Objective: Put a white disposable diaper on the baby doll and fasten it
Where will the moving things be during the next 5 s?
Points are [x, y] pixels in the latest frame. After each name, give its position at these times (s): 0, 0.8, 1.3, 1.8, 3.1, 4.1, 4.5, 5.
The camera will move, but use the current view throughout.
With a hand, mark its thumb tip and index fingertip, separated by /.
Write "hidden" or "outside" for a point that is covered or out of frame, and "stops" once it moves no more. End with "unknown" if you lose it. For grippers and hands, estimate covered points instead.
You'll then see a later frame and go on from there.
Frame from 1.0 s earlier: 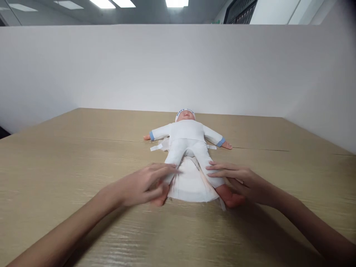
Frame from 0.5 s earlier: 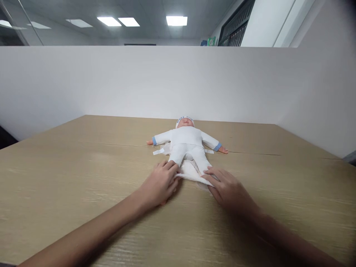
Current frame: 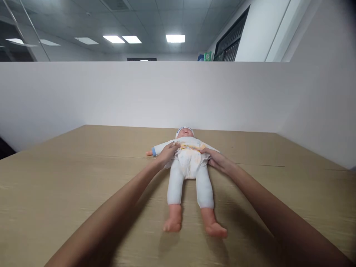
white disposable diaper: [190, 162] [191, 184] [191, 186] stops
left hand: [184, 144]/[182, 147] [191, 158]/[191, 158] [214, 180]/[207, 168] [211, 182]/[206, 168] [178, 160]/[171, 170] [187, 217]/[185, 220] [187, 209]/[179, 201] [186, 203]/[180, 206]
right hand: [198, 150]/[196, 150] [220, 182]/[223, 183] [219, 182]/[228, 191] [202, 166]/[209, 173] [174, 171]/[184, 171] [202, 224]/[196, 224] [197, 209]/[203, 216] [198, 216]/[195, 210]

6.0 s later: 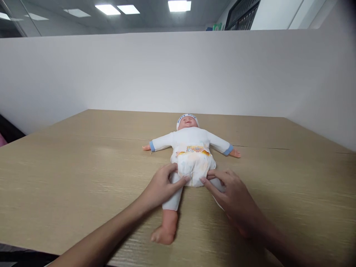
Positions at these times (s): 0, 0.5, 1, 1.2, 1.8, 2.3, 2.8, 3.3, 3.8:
baby doll in white outfit: [192, 149] [192, 149] [192, 149] [192, 149] [193, 149] [192, 150] outside outside hidden
white disposable diaper: [193, 167] [194, 166] [193, 166] [194, 165] [194, 164] [195, 167] outside outside outside
left hand: [190, 176]/[185, 175] [183, 173]/[177, 165] [188, 174]/[184, 175] [188, 171]/[183, 174] [167, 149]/[164, 142] [171, 145]/[166, 141] outside unknown
right hand: [203, 179]/[204, 181] [208, 177]/[208, 177] [204, 180]/[203, 179] [203, 178]/[204, 179] [219, 149]/[221, 141] [211, 145]/[213, 148] [284, 258]/[256, 222] outside outside

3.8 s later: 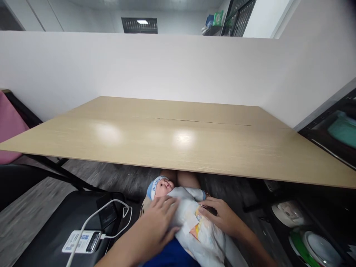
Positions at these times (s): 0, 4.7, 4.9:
baby doll in white outfit: [192, 219] [173, 197] [191, 195]
right hand: [200, 209]/[197, 212] [196, 195]/[187, 180] [213, 176]/[208, 166]

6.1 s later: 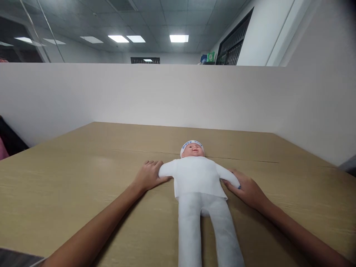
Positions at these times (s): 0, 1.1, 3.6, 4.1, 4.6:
baby doll in white outfit: [199, 189] [193, 152] stops
left hand: [171, 177]/[162, 170] [165, 149]/[164, 142] unknown
right hand: [225, 180]/[223, 175] [220, 155]/[221, 148] unknown

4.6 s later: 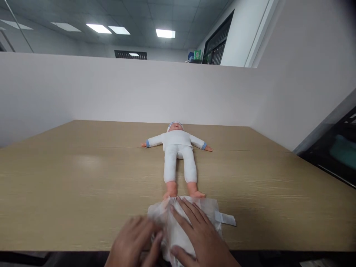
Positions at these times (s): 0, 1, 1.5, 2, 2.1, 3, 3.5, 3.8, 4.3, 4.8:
baby doll in white outfit: [178, 145] [175, 138] [171, 138] [171, 138] [172, 138] [175, 144] [176, 144] [175, 154] stops
white disposable diaper: [181, 231] [176, 202] [180, 184] [177, 173] [177, 173] [177, 171] [177, 171] [177, 171] [176, 155] [174, 151]
right hand: [174, 250]/[170, 208] [174, 212]/[169, 186] [167, 160]/[165, 151] [180, 150]/[179, 155] [184, 152]/[184, 153] [202, 172]/[192, 173] [203, 172]/[192, 173] [189, 188]/[189, 174] [191, 155]/[188, 160] [181, 140]/[182, 146]

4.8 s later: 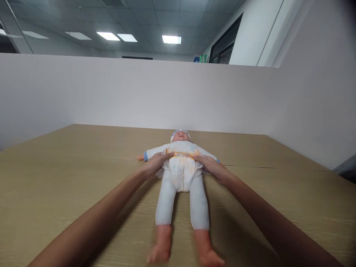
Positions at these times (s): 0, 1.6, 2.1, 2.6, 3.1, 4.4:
white disposable diaper: [181, 171] [185, 194] [184, 191] [180, 195] [183, 195] [185, 195]
left hand: [177, 153]/[177, 159] [205, 186]/[203, 168] [161, 175]/[162, 170] [152, 174]/[144, 183] [170, 163]/[167, 163] [178, 213]/[166, 219]
right hand: [191, 155]/[191, 162] [194, 171]/[199, 176] [206, 193]/[197, 174] [168, 174]/[176, 174] [173, 168]/[180, 176] [193, 216]/[195, 222]

